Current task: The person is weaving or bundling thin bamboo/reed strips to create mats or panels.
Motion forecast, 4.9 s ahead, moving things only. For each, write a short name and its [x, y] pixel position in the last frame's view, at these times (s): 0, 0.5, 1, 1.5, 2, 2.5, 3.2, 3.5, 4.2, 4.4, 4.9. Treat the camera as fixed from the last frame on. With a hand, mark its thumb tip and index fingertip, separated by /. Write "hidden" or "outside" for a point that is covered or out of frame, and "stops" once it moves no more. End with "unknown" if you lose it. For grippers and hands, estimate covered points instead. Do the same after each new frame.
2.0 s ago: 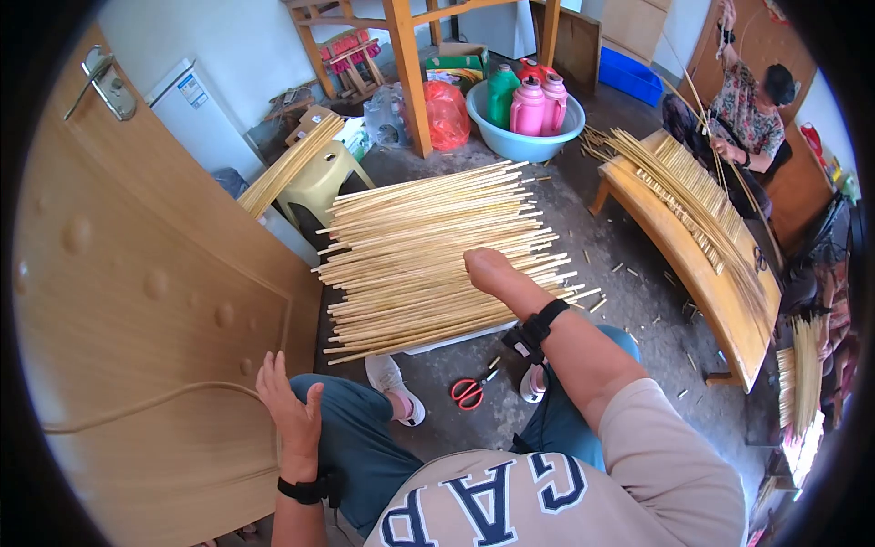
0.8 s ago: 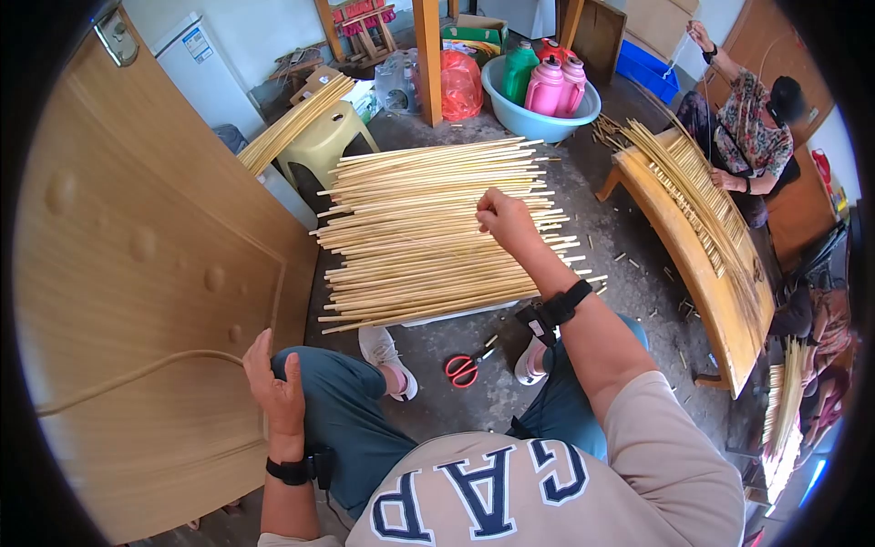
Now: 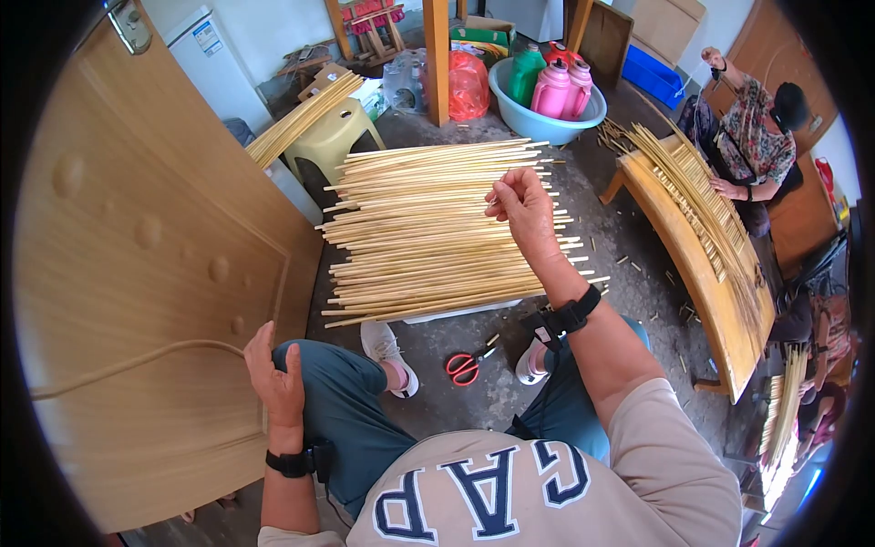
needle with white thread: [491, 201] [487, 198] [483, 204] [472, 213] [469, 208] [458, 213] [443, 225] stops
right hand: [498, 179]/[504, 181] [487, 185]/[493, 188] [481, 191]/[488, 194] [471, 211]/[475, 208] [469, 209]/[473, 208] [459, 212]/[463, 209] [446, 223]/[452, 220] stops

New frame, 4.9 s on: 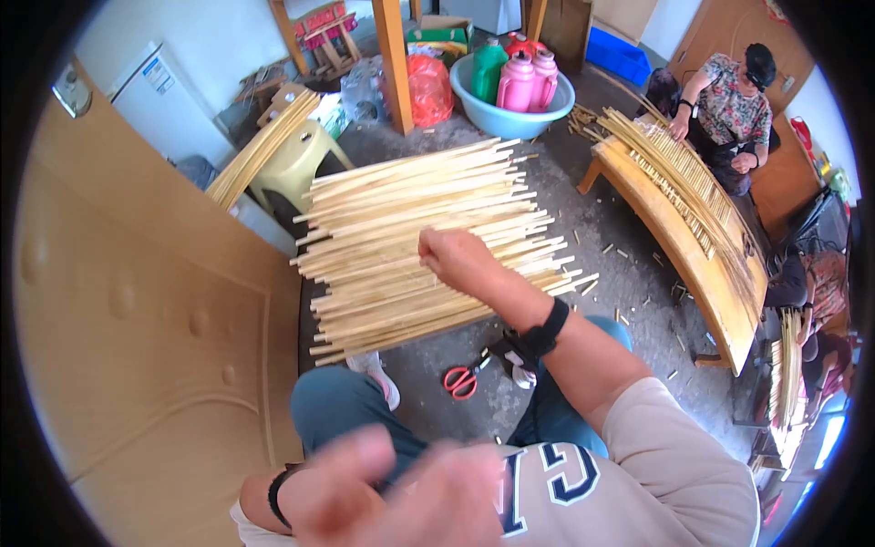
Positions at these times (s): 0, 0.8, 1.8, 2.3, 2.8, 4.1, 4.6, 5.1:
needle with white thread: [421, 257] [382, 194] [380, 220] [390, 239] [384, 267] stops
left hand: [462, 470]/[467, 467] [324, 227]/[321, 232] [370, 258]/[370, 255] stops
right hand: [422, 256]/[427, 248] [383, 188]/[386, 191] [381, 225]/[383, 226] [391, 243]/[393, 248] [383, 267]/[388, 272] stops

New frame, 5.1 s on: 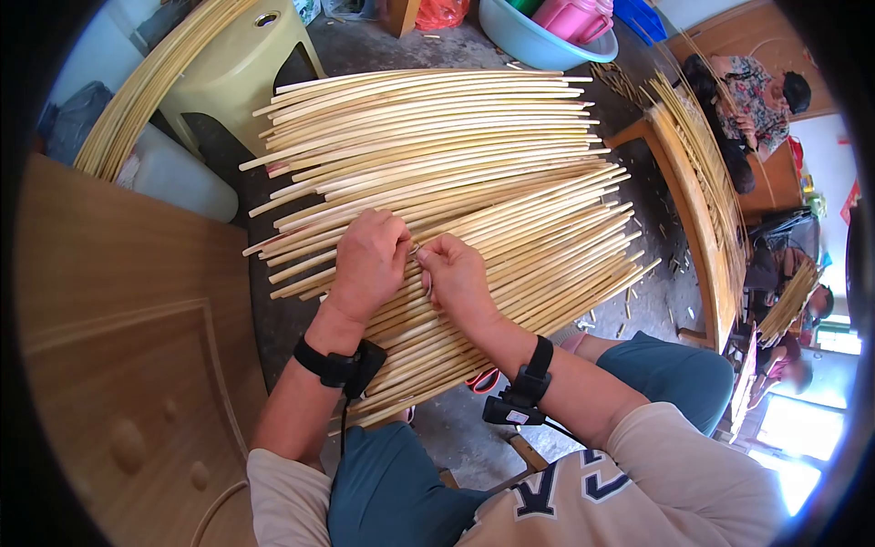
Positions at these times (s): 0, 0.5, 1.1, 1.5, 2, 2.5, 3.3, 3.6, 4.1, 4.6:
needle with white thread: [416, 252] [414, 243] [415, 235] [425, 192] [519, 62] outside [458, 225] [438, 233] [463, 199] [441, 224]
thin pale reed stick: [440, 228] [436, 226] [424, 235] [428, 240] [432, 244] [427, 243] [435, 248] hidden hidden hidden
left hand: [404, 239]/[400, 236] [405, 243]/[401, 238] [404, 245]/[403, 239] [403, 251]/[402, 248] [410, 259]/[404, 250] [407, 259]/[402, 253] [392, 244]/[392, 243] [391, 239]/[391, 237] [391, 239]/[392, 234] [399, 240]/[395, 231]
right hand: [418, 248]/[420, 258] [417, 237]/[429, 244] [417, 234]/[424, 228] [419, 181]/[424, 182] [514, 16]/[512, 29] outside [465, 207]/[463, 216] [437, 237]/[438, 238] [461, 201]/[461, 206] [439, 230]/[438, 231]

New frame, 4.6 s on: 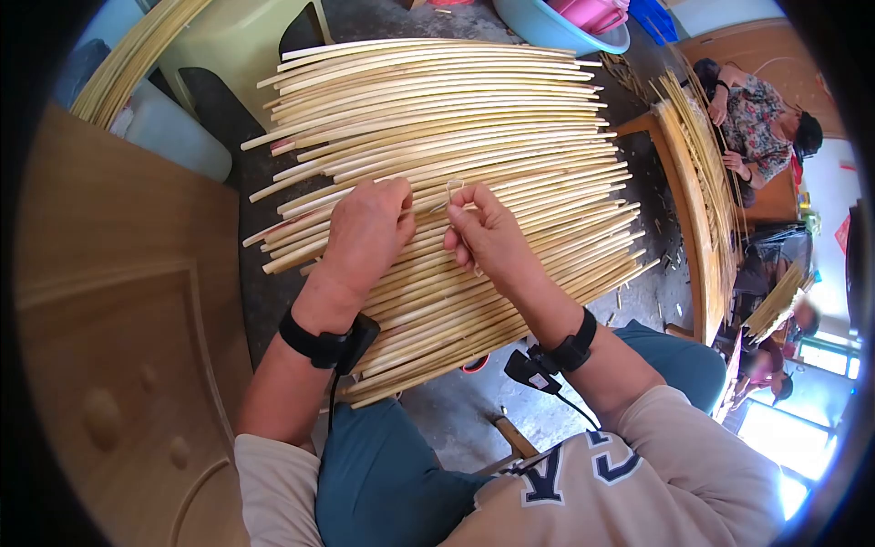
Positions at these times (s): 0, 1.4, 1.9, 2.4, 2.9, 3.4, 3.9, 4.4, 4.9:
needle with white thread: [451, 197] [352, 335] [378, 292] [358, 334] [415, 234] [361, 235] [382, 217] [673, 111] [671, 129]
thin pale reed stick: hidden hidden hidden hidden hidden hidden hidden [419, 187] [450, 192]
left hand: [406, 210]/[403, 201] [258, 140]/[302, 117] [260, 141]/[307, 108] [235, 153]/[271, 106] [250, 155]/[290, 127] [293, 149]/[336, 130] [285, 150]/[330, 127] [381, 183]/[384, 183] [409, 207]/[407, 209]
right hand: [449, 203]/[447, 205] [360, 338]/[362, 337] [375, 317]/[375, 315] [356, 343]/[364, 345] [400, 263]/[397, 270] [370, 241]/[358, 258] [382, 240]/[372, 256] [661, 113]/[659, 114] [713, 128]/[701, 123]

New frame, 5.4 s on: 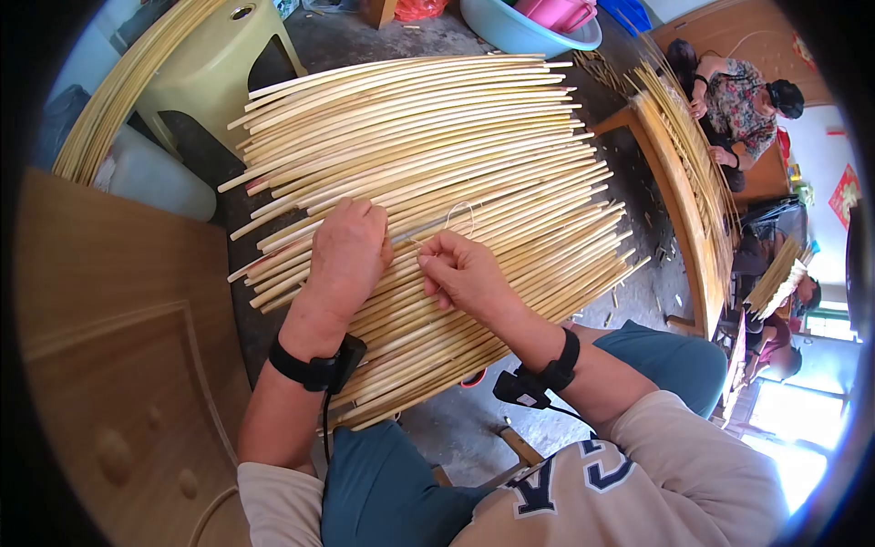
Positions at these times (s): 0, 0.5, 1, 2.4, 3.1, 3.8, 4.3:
needle with white thread: [417, 248] [414, 252] [414, 253] [409, 250] [402, 239] [410, 243] [390, 226]
thin pale reed stick: [424, 219] [425, 218] [424, 220] [419, 221] [417, 224] [411, 225] [400, 228]
right hand: [421, 252]/[423, 257] [416, 258]/[415, 262] [416, 257]/[415, 263] [412, 254]/[410, 261] [407, 236]/[406, 244] [415, 228]/[417, 236] [393, 225]/[401, 217]

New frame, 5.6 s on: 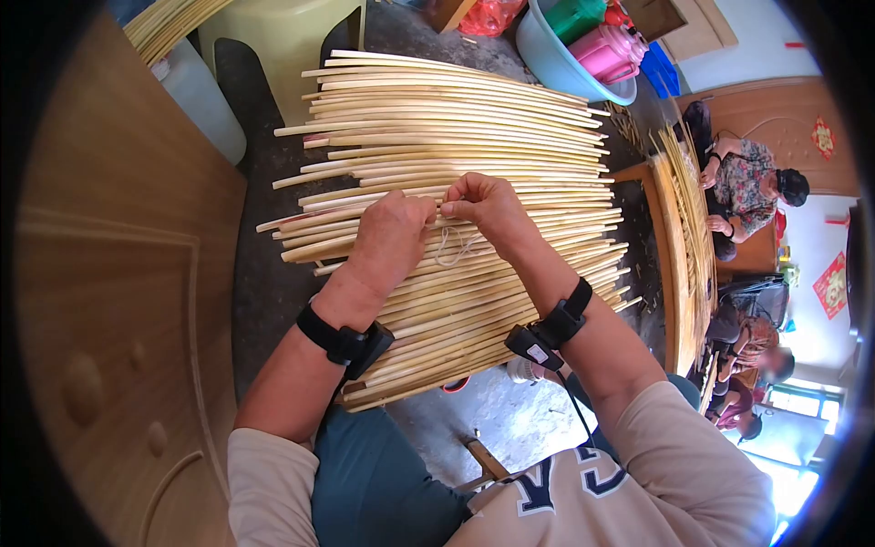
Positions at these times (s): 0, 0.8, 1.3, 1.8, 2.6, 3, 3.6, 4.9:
needle with white thread: [440, 209] [669, 124] [685, 161] [473, 227] [449, 236] [450, 239] [447, 238] [441, 227]
thin pale reed stick: [448, 219] [460, 227] [470, 224] [474, 230] hidden hidden hidden hidden
right hand: [444, 201]/[447, 200] [694, 123]/[684, 129] [694, 153]/[686, 151] [475, 232]/[471, 236] [453, 244]/[451, 248] [453, 244]/[451, 251] [452, 244]/[449, 248] [449, 218]/[448, 230]

